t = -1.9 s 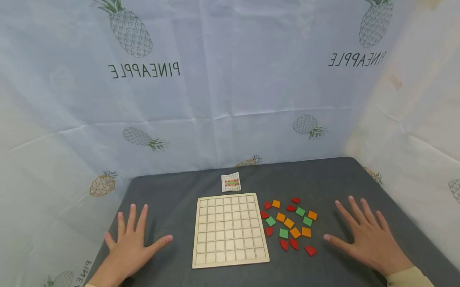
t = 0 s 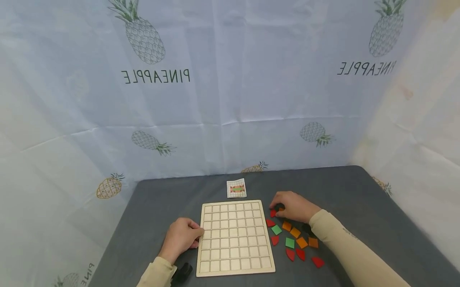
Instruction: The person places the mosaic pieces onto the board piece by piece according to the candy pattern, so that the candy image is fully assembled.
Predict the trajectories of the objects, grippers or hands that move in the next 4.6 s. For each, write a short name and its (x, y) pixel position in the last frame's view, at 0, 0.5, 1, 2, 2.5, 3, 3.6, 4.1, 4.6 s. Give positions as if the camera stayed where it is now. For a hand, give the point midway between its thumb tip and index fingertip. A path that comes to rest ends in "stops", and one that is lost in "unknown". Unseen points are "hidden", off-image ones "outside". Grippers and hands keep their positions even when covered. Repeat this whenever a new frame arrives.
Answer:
red quarter-circle tile: (273, 213) (273, 213) (270, 214) (259, 220) stops
right hand: (274, 216) (274, 216) (272, 218) (260, 225) (261, 225) (261, 225) (272, 219) (316, 229) (324, 231)

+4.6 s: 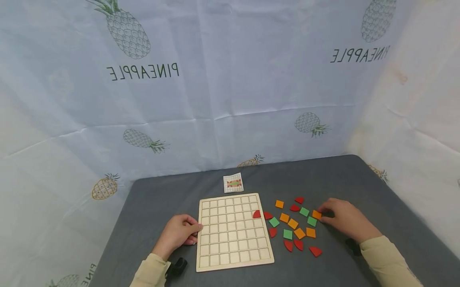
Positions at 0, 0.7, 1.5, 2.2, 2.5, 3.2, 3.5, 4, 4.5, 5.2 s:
orange square tile: (317, 214) (310, 210) (262, 217) (258, 222) stops
red quarter-circle tile: (295, 208) (295, 208) (295, 208) (295, 208) (295, 208) (295, 208) (295, 208) (294, 208) (293, 207) (272, 214)
right hand: (321, 221) (312, 216) (264, 223) (259, 227) (260, 227) (278, 215) (293, 210) (294, 212) (295, 212) (274, 221)

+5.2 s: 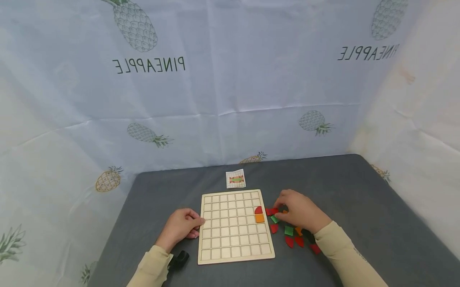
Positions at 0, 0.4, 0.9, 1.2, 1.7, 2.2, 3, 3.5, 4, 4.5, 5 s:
red quarter-circle tile: (275, 210) (265, 222) (261, 225) stops
red quarter-circle tile: (301, 198) (301, 198) (301, 198) (301, 198) (301, 198) (301, 198) (301, 198) (301, 197) (300, 197) (280, 198) (255, 205)
right hand: (276, 218) (266, 229) (264, 232) (264, 233) (265, 232) (264, 232) (299, 200) (301, 202) (301, 203) (280, 204) (254, 211)

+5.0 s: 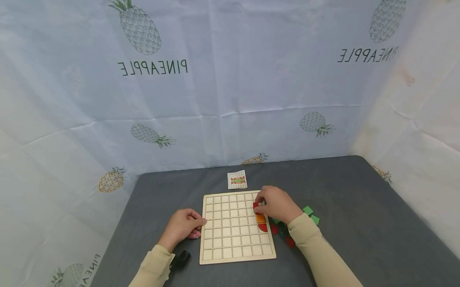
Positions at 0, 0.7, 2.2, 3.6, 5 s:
green square tile: (316, 219) (316, 219) hidden (315, 219) (258, 215)
right hand: (256, 212) (250, 216) (265, 206) (318, 225) (259, 221)

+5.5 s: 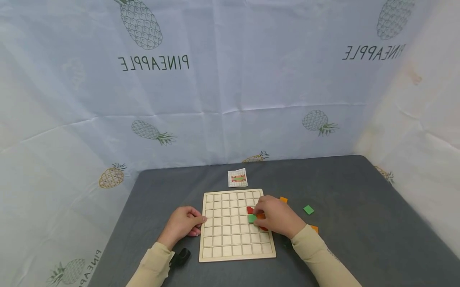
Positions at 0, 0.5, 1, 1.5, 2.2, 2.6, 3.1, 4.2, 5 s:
red quarter-circle tile: (276, 228) (276, 228) (276, 228) (276, 228) (276, 228) (276, 228) (276, 228) (276, 227) (253, 227)
right hand: (255, 224) (254, 223) (254, 223) (271, 219) (301, 226) (303, 236) (292, 233) (276, 233) (253, 232)

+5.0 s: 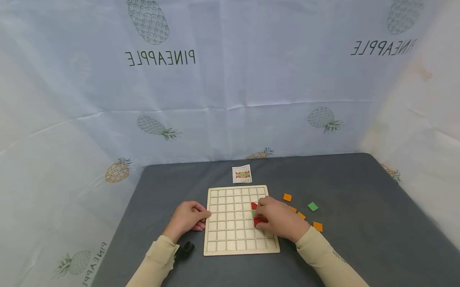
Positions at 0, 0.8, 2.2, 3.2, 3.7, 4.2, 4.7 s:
green square tile: (313, 206) (313, 206) (313, 206) (275, 200) (251, 210) (247, 214) (248, 214)
right hand: (257, 227) (259, 225) (316, 210) (277, 204) (253, 215) (250, 219) (250, 219)

